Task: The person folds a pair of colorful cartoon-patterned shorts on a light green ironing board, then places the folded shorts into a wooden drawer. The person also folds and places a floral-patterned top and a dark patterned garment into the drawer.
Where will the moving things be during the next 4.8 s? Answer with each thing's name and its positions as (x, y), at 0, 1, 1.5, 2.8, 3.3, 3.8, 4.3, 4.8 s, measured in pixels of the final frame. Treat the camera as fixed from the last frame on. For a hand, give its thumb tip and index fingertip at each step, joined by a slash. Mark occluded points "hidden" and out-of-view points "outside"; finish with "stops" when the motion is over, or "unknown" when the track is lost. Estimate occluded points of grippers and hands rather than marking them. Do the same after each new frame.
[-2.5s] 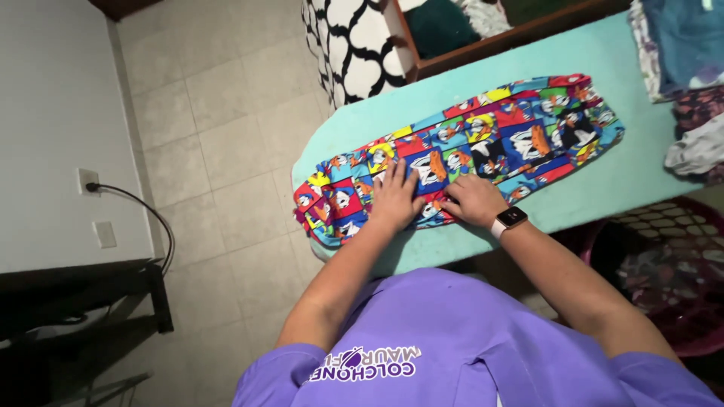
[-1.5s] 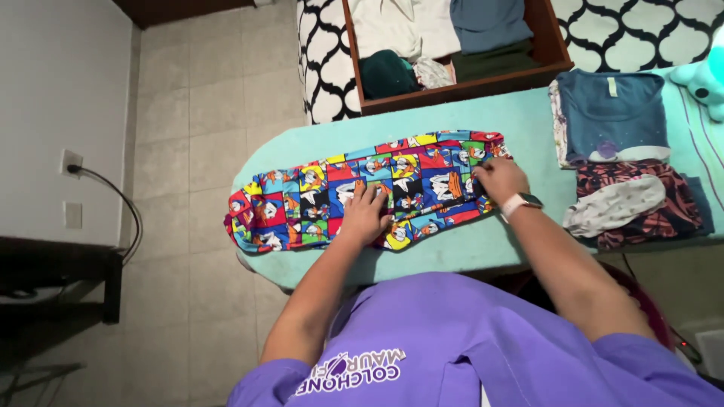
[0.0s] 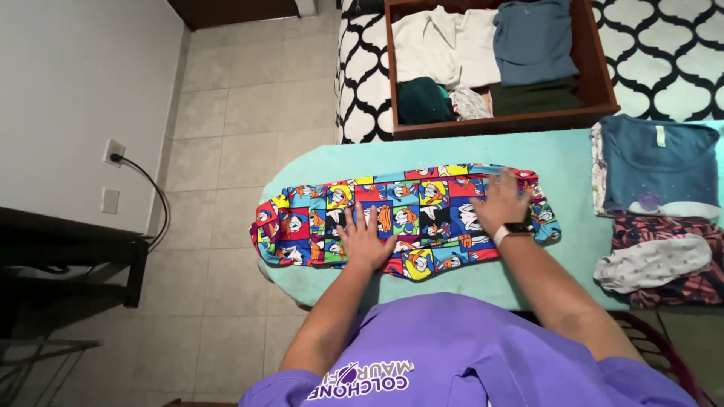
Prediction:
colorful cartoon-patterned pants: (405, 220) (405, 220) (407, 231) (413, 223) (425, 222) (424, 224) (414, 200) (425, 217)
left hand: (398, 239)/(374, 209) (378, 265)/(370, 241) (281, 252)/(253, 247) (354, 231)/(352, 218) (381, 269)/(389, 254) (375, 266)/(383, 256) (385, 256)/(384, 257) (365, 268)/(363, 269)
right hand: (470, 199)/(490, 175) (413, 228)/(413, 202) (355, 255)/(349, 234) (392, 192)/(386, 187) (363, 230)/(366, 205) (417, 202)/(417, 205) (429, 155)/(440, 143) (442, 214)/(459, 216)

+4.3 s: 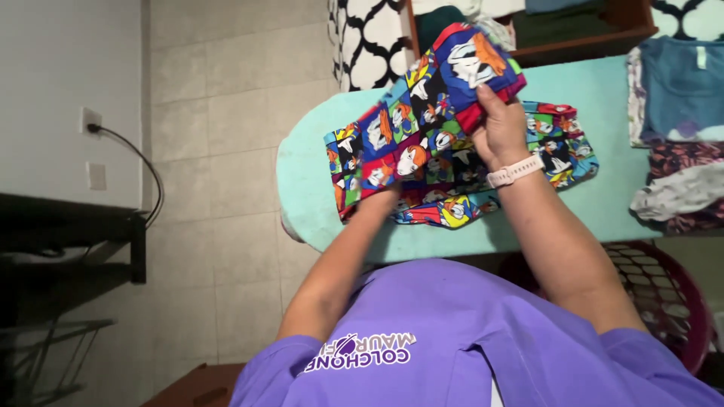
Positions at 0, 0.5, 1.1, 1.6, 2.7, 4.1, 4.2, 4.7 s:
colorful cartoon-patterned pants: (452, 141) (454, 161) stops
left hand: (418, 204)/(415, 205) (396, 217)/(393, 219) (404, 224)/(392, 221) (389, 201)/(376, 174) (397, 183)/(383, 153) stops
right hand: (478, 87)/(487, 73) (472, 157)/(487, 159) (484, 164)/(502, 156) (492, 160)/(508, 136) (470, 133)/(494, 130) (451, 153)/(463, 123) (470, 149)/(484, 119) (421, 182)/(427, 150)

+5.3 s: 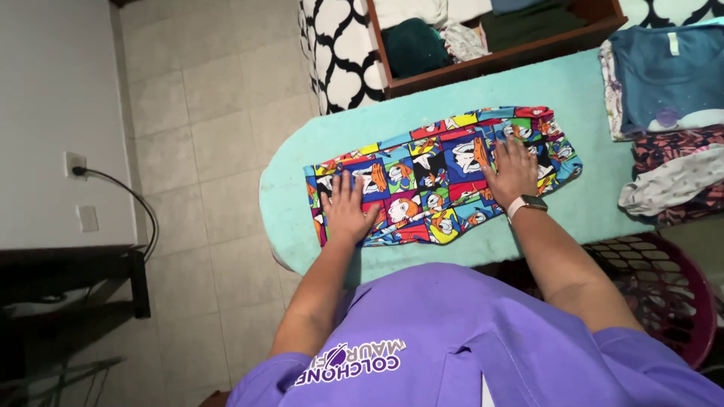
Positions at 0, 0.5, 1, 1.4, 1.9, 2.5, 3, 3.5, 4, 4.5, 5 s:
colorful cartoon-patterned pants: (441, 177) (443, 176) (470, 172) (490, 156) (485, 159) (479, 164) (496, 146) (465, 173) (464, 197) (454, 173) (450, 170)
left hand: (380, 206)/(361, 177) (331, 213)/(301, 202) (390, 169)/(378, 154) (507, 186)/(505, 153) (501, 203)/(489, 169) (533, 203)/(525, 146) (459, 147)/(465, 137) (428, 163)/(419, 179) (448, 192)/(431, 195) (406, 161)/(387, 138) (459, 209)/(444, 179)
right hand: (481, 165)/(498, 140) (416, 205)/(418, 174) (430, 184)/(427, 168) (503, 149)/(500, 139) (520, 154)/(525, 152) (532, 154)/(539, 159) (544, 149)/(541, 150) (491, 185)/(496, 181) (492, 199)/(494, 197) (493, 147)/(500, 124) (458, 197)/(464, 163)

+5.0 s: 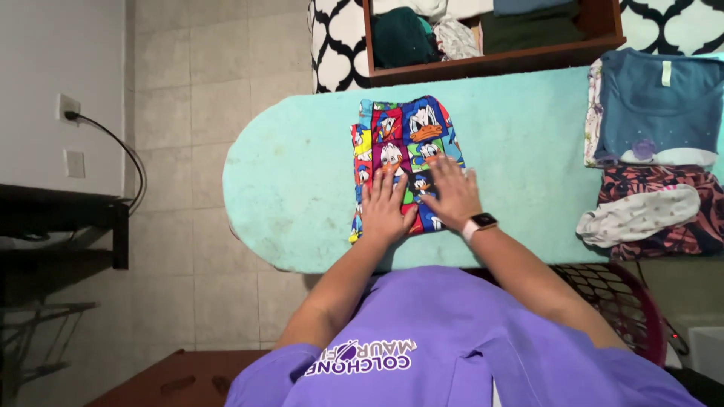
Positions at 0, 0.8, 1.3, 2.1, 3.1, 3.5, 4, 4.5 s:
folded blue shirt with purple print: (661, 109) (661, 109) (661, 109) (661, 109) (661, 109) (661, 109) (661, 109) (676, 102)
left hand: (416, 207)/(406, 174) (408, 206)/(388, 169) (412, 205)/(387, 169) (406, 203)/(394, 170) (433, 239)/(446, 209) (467, 222)/(470, 202) (562, 183)/(562, 178) (586, 170)/(592, 159)
right hand: (415, 194)/(429, 161) (385, 194)/(388, 161) (411, 140)/(432, 112) (409, 197)/(420, 164) (461, 215)/(469, 194) (545, 169)/(560, 150) (600, 155)/(608, 152) (597, 160)/(609, 141)

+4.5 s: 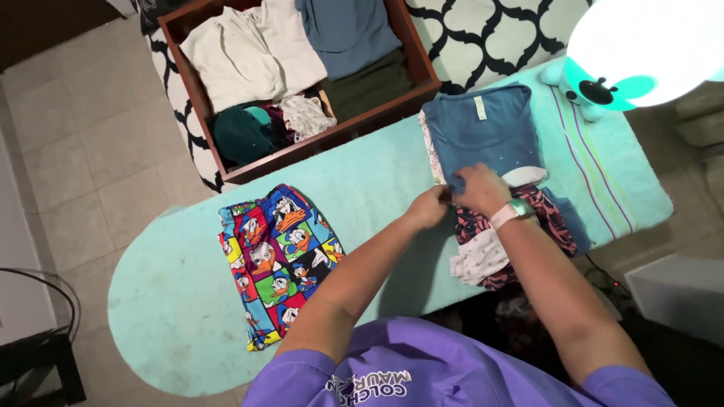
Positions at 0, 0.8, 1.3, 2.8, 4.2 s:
folded blue shirt with purple print: (484, 140) (433, 147) (364, 147) (333, 12) (337, 17)
folded white floral top: (431, 149) (431, 149) (431, 149) (431, 149) (478, 144)
left hand: (448, 205)/(452, 191) (429, 144)/(442, 110) (357, 142)/(349, 112) (348, 52)/(326, 29) (451, 187)/(440, 182)
right hand: (452, 197)/(458, 174) (405, 196)/(396, 181) (379, 117)/(388, 89) (349, 41)/(363, 20) (448, 193)/(443, 163)

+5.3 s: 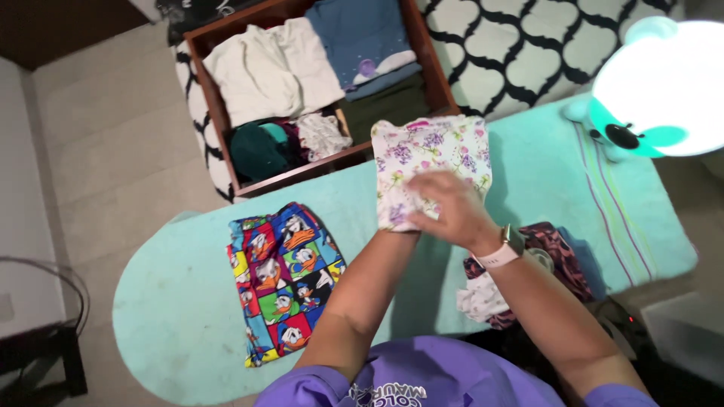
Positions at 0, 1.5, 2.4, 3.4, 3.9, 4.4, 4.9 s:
folded white floral top: (432, 172) (289, 70) (280, 71) stops
left hand: (421, 146)/(440, 146) (254, 70)/(234, 70) (288, 85)/(259, 51) (299, 108)/(299, 101) (358, 201)/(365, 186) (402, 277)/(411, 254) (441, 299)/(440, 272)
right hand: (406, 220)/(406, 189) (319, 54)/(329, 35) (285, 68)/(292, 40) (309, 117)/(301, 104) (364, 210)/(362, 200) (407, 297)/(407, 278) (495, 292)/(528, 285)

